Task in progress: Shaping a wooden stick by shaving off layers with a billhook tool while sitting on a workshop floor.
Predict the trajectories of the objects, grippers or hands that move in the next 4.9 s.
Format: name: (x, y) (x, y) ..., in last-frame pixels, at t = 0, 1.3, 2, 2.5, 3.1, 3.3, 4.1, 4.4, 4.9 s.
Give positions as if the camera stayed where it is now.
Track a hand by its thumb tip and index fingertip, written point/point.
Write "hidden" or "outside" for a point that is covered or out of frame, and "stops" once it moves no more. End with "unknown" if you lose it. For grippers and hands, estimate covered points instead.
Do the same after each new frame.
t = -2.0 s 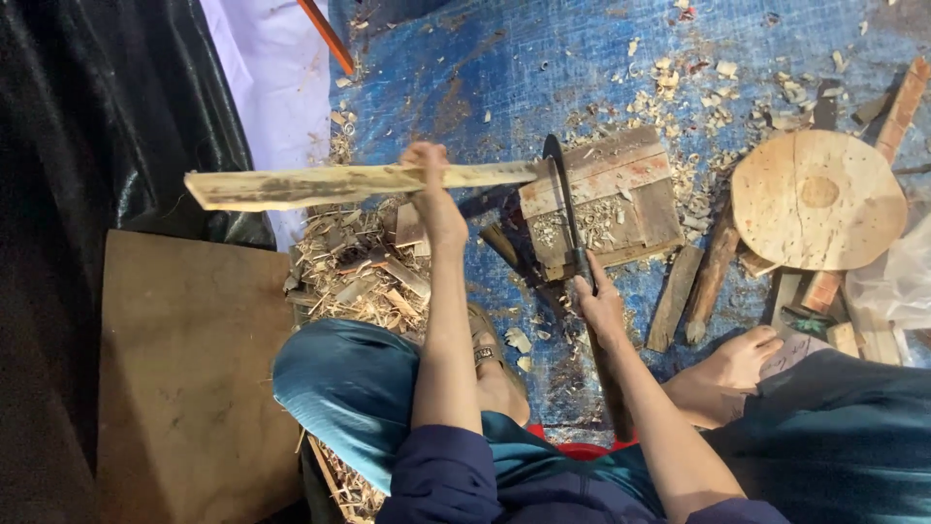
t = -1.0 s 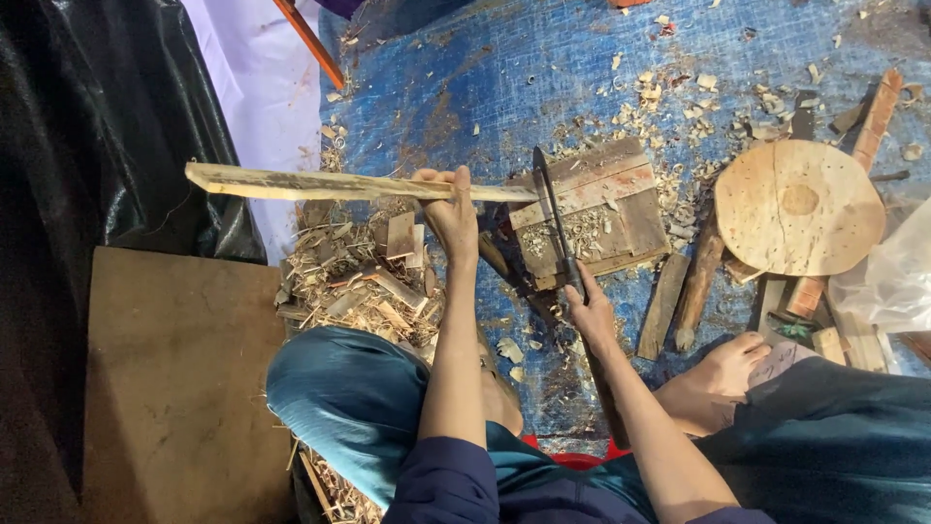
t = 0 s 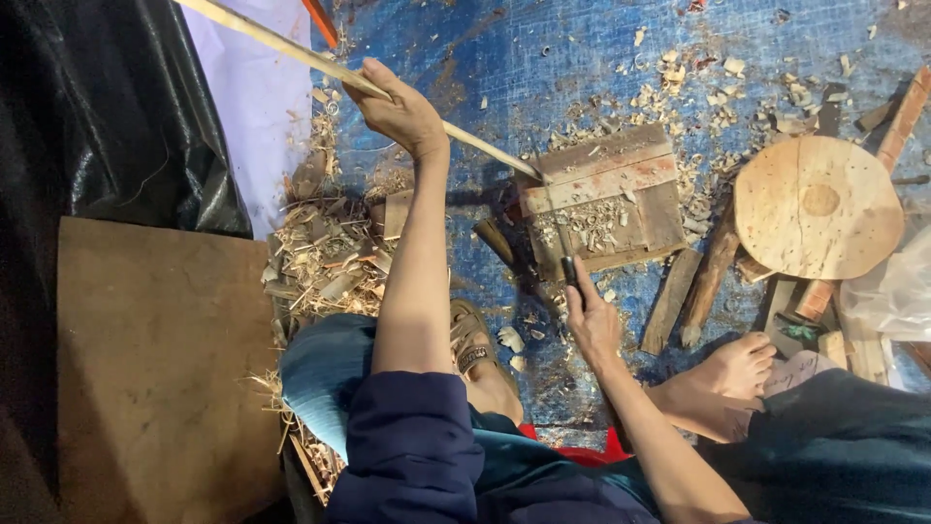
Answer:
pale wooden stick: (364, 84) (340, 106) (342, 104) (367, 100) (381, 153) (384, 165) (392, 136) (389, 127) (385, 131)
black billhook with long handle: (570, 277) (563, 277) (579, 273) (584, 272) (593, 259) (585, 256) (548, 274) (535, 276) (548, 271)
left hand: (368, 67)/(379, 71) (343, 88)/(352, 88) (353, 81)/(331, 88) (391, 87)/(393, 92) (333, 114)/(332, 78) (299, 137)/(335, 124) (289, 83)/(333, 110) (280, 72)/(311, 64) (271, 81)/(307, 91)
right hand: (569, 289)/(579, 257) (560, 287)/(565, 253) (577, 286)/(587, 256) (582, 279)/(588, 255) (590, 268)/(600, 244) (582, 265)/(593, 235) (545, 291)/(554, 251) (535, 290)/(537, 251) (547, 286)/(551, 250)

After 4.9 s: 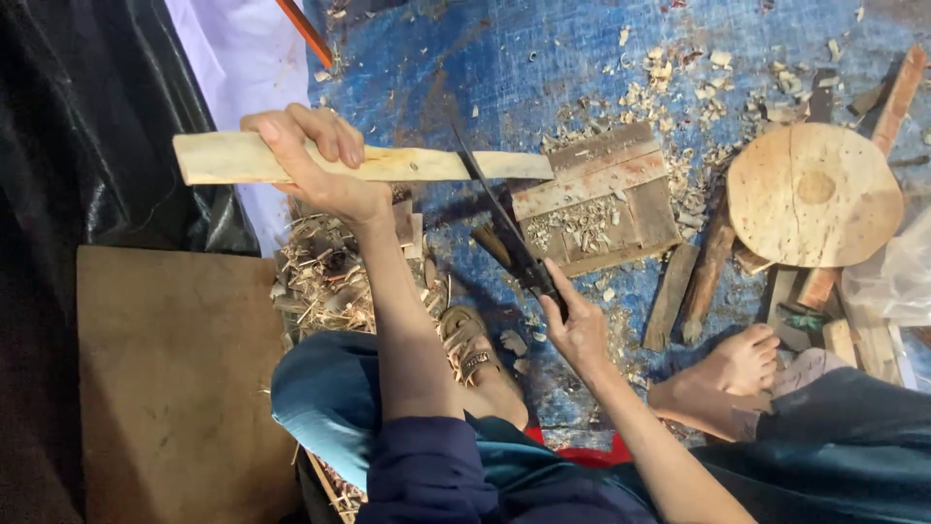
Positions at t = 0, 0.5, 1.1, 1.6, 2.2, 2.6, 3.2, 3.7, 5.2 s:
pale wooden stick: (370, 163) (374, 173) (375, 162) (364, 165) (372, 172) (373, 172) (367, 168) (365, 164) (387, 193)
black billhook with long handle: (544, 282) (568, 286) (545, 278) (579, 278) (581, 276) (571, 274) (561, 281) (544, 276) (593, 273)
left hand: (258, 126)/(292, 132) (263, 141)/(301, 157) (265, 123)/(304, 134) (232, 148)/(283, 131) (238, 178)/(283, 141) (237, 176)/(283, 149) (241, 163)/(289, 137) (236, 157)/(289, 133) (265, 219)/(352, 188)
right hand: (544, 297)/(546, 262) (566, 298)/(569, 263) (546, 292)/(550, 254) (572, 280)/(580, 254) (577, 281)/(587, 249) (565, 283)/(575, 246) (554, 290)/(562, 253) (537, 294)/(546, 255) (582, 279)/(589, 272)

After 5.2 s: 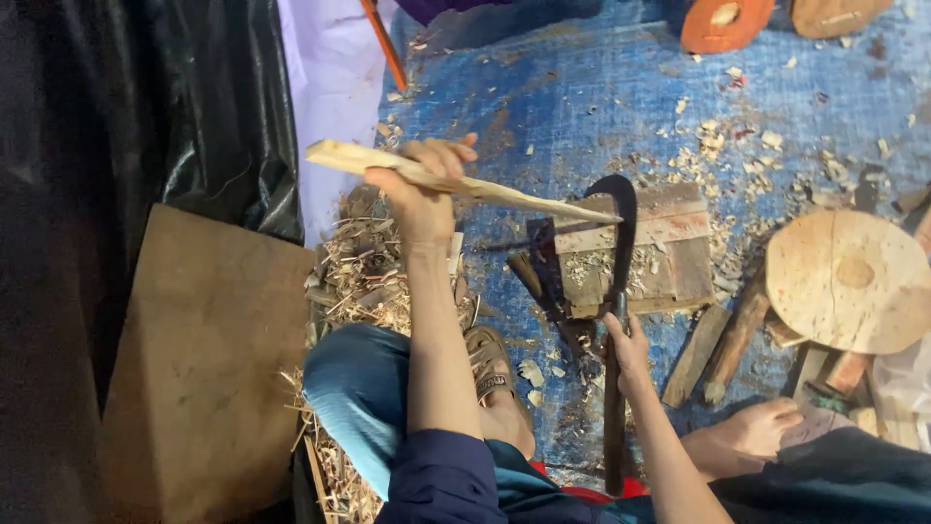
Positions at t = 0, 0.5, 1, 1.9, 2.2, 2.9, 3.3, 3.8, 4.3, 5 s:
pale wooden stick: (465, 185) (444, 200) (504, 232) (551, 279) (552, 280) (471, 232) (407, 196) (442, 205) (445, 152) (455, 118)
black billhook with long handle: (618, 313) (623, 311) (626, 310) (624, 310) (624, 309) (623, 306) (625, 304) (622, 304) (622, 304) (594, 307)
left hand: (358, 185)/(437, 174) (504, 188)/(505, 180) (467, 199)/(507, 209) (557, 227)/(556, 231) (559, 243)/(555, 223) (444, 190)/(514, 190) (452, 205)/(464, 175) (490, 189)/(510, 199) (434, 111)/(452, 132) (440, 86)/(461, 97)
right hand: (607, 316)/(614, 312) (614, 315)/(617, 317) (618, 315)/(625, 318) (610, 318)/(613, 331) (609, 319)/(613, 325) (610, 316)/(613, 324) (609, 314)/(613, 322) (606, 313)/(608, 320) (600, 314)/(615, 314) (586, 313)/(595, 300)

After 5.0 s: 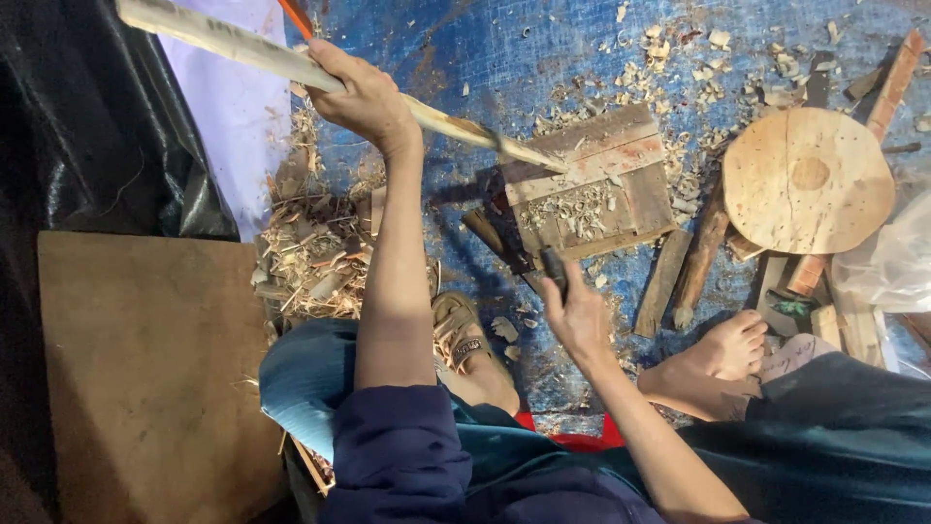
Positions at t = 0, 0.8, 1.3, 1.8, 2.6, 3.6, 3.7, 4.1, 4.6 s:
pale wooden stick: (349, 87) (351, 90) (349, 95) (355, 100) (354, 101) (350, 113) (349, 112) (342, 100) (335, 103)
black billhook with long handle: (554, 268) (531, 270) (548, 267) (542, 272) (542, 271) (524, 260) (557, 262) (549, 262) (564, 261)
left hand: (317, 50)/(350, 58) (330, 48)/(357, 53) (333, 57)/(357, 61) (341, 61)/(371, 70) (351, 62)/(368, 67) (317, 75)/(370, 98) (314, 77)/(368, 104) (325, 60)/(358, 88) (321, 68)/(353, 86)
right hand: (547, 276)/(554, 260) (528, 286)/(539, 270) (541, 278)/(555, 274) (535, 284)/(542, 263) (532, 281)/(539, 271) (527, 270)/(529, 232) (550, 271)/(552, 240) (545, 271)/(552, 235) (561, 272)/(567, 241)

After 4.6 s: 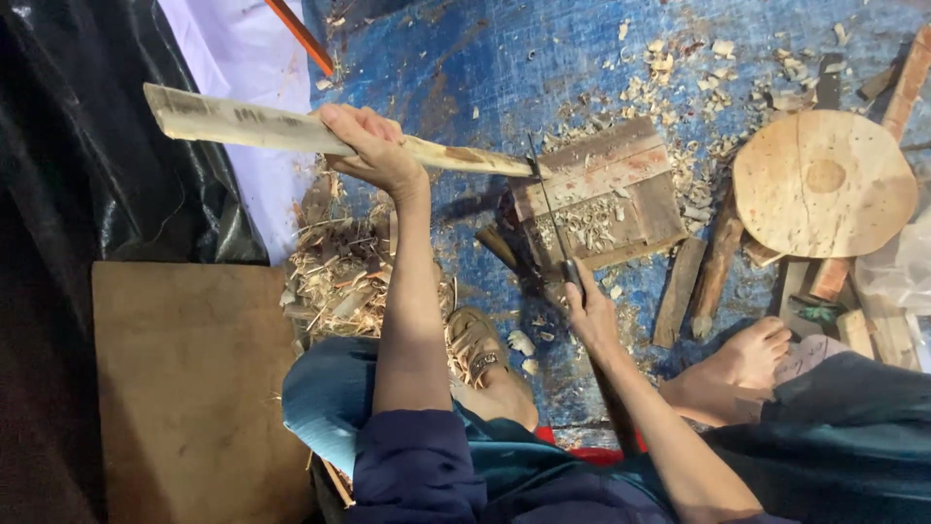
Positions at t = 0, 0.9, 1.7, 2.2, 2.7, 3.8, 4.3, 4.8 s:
pale wooden stick: (346, 138) (342, 130) (336, 99) (334, 92) (343, 111) (354, 103) stops
left hand: (333, 108)/(363, 122) (326, 100)/(348, 104) (306, 73)/(324, 69) (302, 60)/(310, 58) (303, 80)/(307, 73) (352, 66)/(354, 79) (369, 77)/(370, 87) (363, 78)/(366, 87)
right hand: (570, 289)/(575, 258) (570, 295)/(592, 268) (585, 294)/(587, 263) (574, 296)/(577, 265) (569, 293)/(571, 261) (583, 290)/(588, 259) stops

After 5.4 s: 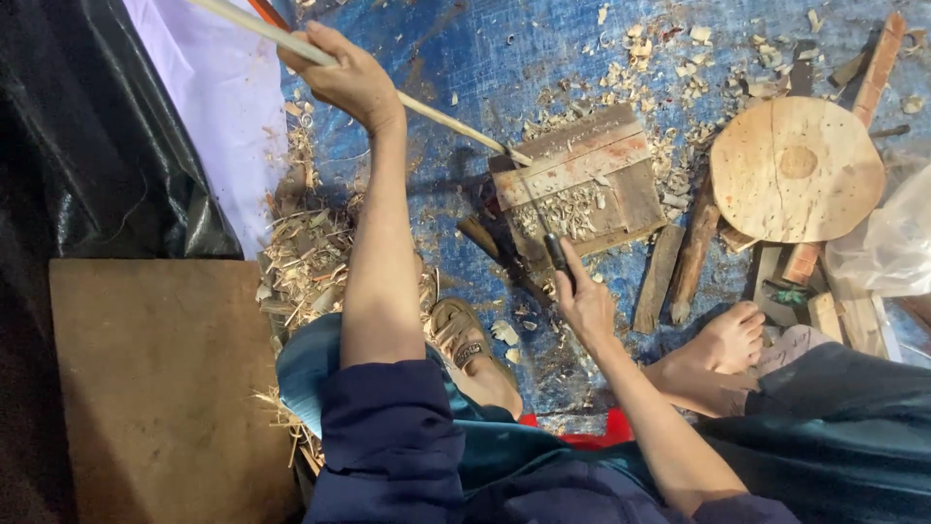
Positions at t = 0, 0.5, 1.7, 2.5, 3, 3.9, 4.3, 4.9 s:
pale wooden stick: (337, 65) (309, 75) (322, 161) (328, 170) (331, 172) (329, 177) stops
black billhook with long handle: (557, 258) (565, 253) (515, 262) (551, 248) (534, 258) (546, 256) (522, 257) (560, 257)
left hand: (307, 30)/(316, 34) (301, 63)/(313, 58) (277, 122)/(320, 136) (276, 141)/(319, 153) (277, 142)/(319, 151) (276, 145)/(320, 159) (288, 140)/(326, 154) (288, 144)/(322, 158)
right hand: (559, 271)/(566, 238) (565, 270)/(572, 237) (517, 276)/(519, 238) (550, 266)/(555, 232) (537, 270)/(538, 235) (537, 272)/(544, 235) (527, 273)/(529, 237) (556, 267)/(561, 233)

